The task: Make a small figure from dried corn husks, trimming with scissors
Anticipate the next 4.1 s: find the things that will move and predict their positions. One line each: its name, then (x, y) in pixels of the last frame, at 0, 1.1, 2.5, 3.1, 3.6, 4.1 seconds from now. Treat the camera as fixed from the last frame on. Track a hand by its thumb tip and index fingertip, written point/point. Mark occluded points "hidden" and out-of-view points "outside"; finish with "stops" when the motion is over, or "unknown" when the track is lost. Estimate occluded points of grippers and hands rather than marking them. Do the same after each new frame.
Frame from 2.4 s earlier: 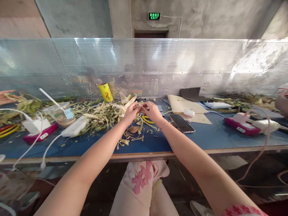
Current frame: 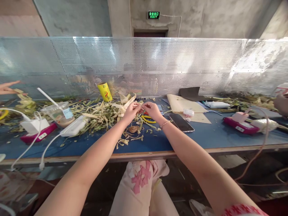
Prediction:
small corn husk piece: (141, 106) (144, 105) (153, 101) hidden hidden (124, 104)
left hand: (142, 106)/(139, 106) (144, 111)/(144, 111) (145, 113)/(146, 113) (137, 104)/(135, 106) (135, 104)/(132, 104) (123, 101)/(121, 102)
right hand: (141, 106)/(142, 108) (144, 104)/(145, 104) (154, 96)/(156, 99) (150, 119)/(149, 115) (143, 120)/(146, 118) (138, 115)/(144, 116)

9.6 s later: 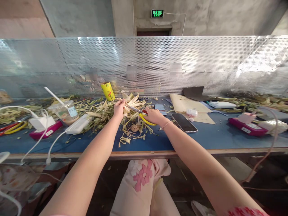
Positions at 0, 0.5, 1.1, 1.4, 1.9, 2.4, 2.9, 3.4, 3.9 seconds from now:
red and yellow scissors: (143, 115) (144, 115) (146, 115) (146, 119) stops
small corn husk piece: (124, 102) (124, 102) (125, 102) (126, 103) (123, 105) (129, 105) (141, 109) stops
left hand: (125, 100)/(125, 100) (126, 101)/(125, 100) (126, 101)/(126, 102) (129, 101)/(128, 104) (125, 105)/(124, 106) (133, 104)/(131, 107) (143, 112)/(143, 112) stops
right hand: (138, 116)/(146, 113) (139, 115)/(147, 113) (143, 115)/(149, 113) (143, 119)/(147, 118) (145, 115)/(146, 117) (144, 111)/(145, 110) (144, 109)/(143, 109) (144, 112)/(143, 109) (144, 111)/(143, 104)

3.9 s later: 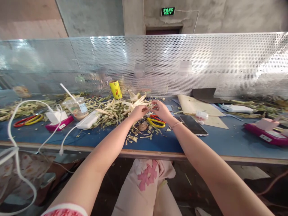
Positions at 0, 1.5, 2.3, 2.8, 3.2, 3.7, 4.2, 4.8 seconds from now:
left hand: (150, 110)/(148, 111) (152, 110)/(149, 110) (149, 107)/(147, 109) (151, 107)/(146, 109) (148, 105)/(145, 108) (146, 106)/(144, 106) (145, 104)/(144, 105) (145, 104)/(144, 105)
right hand: (151, 110)/(150, 103) (153, 106)/(153, 105) (154, 106)/(154, 104) (153, 105)/(153, 104) (154, 104)/(156, 98) (149, 106)/(150, 111) stops

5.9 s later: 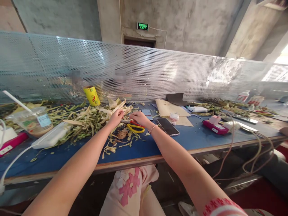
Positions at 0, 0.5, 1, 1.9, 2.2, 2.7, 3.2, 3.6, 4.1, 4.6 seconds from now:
large dried corn husk: (114, 110) (114, 110) (114, 110) (116, 109) (115, 106) (116, 94) (140, 106) (134, 106) (133, 108) (132, 112)
left hand: (124, 112)/(123, 114) (116, 110)/(114, 107) (111, 109)/(105, 101) (117, 119)/(118, 118) (116, 116)/(116, 112) (116, 110)/(117, 99) (126, 115)/(131, 113) (124, 116)/(125, 109) (126, 118)/(126, 110) (112, 108)/(111, 95)
right hand: (129, 115)/(130, 120) (129, 115)/(131, 120) (129, 115)/(130, 120) (129, 117)/(130, 122) (129, 116)/(130, 122) (129, 115)/(128, 113) (127, 114)/(126, 112) (127, 113)/(126, 111) (127, 114)/(127, 113) (129, 116)/(129, 116)

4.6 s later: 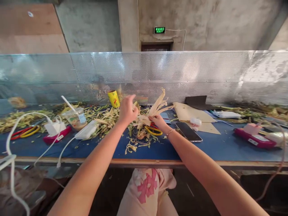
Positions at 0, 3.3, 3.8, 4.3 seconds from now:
clear plastic cup with straw: (76, 119) hidden hidden (93, 147)

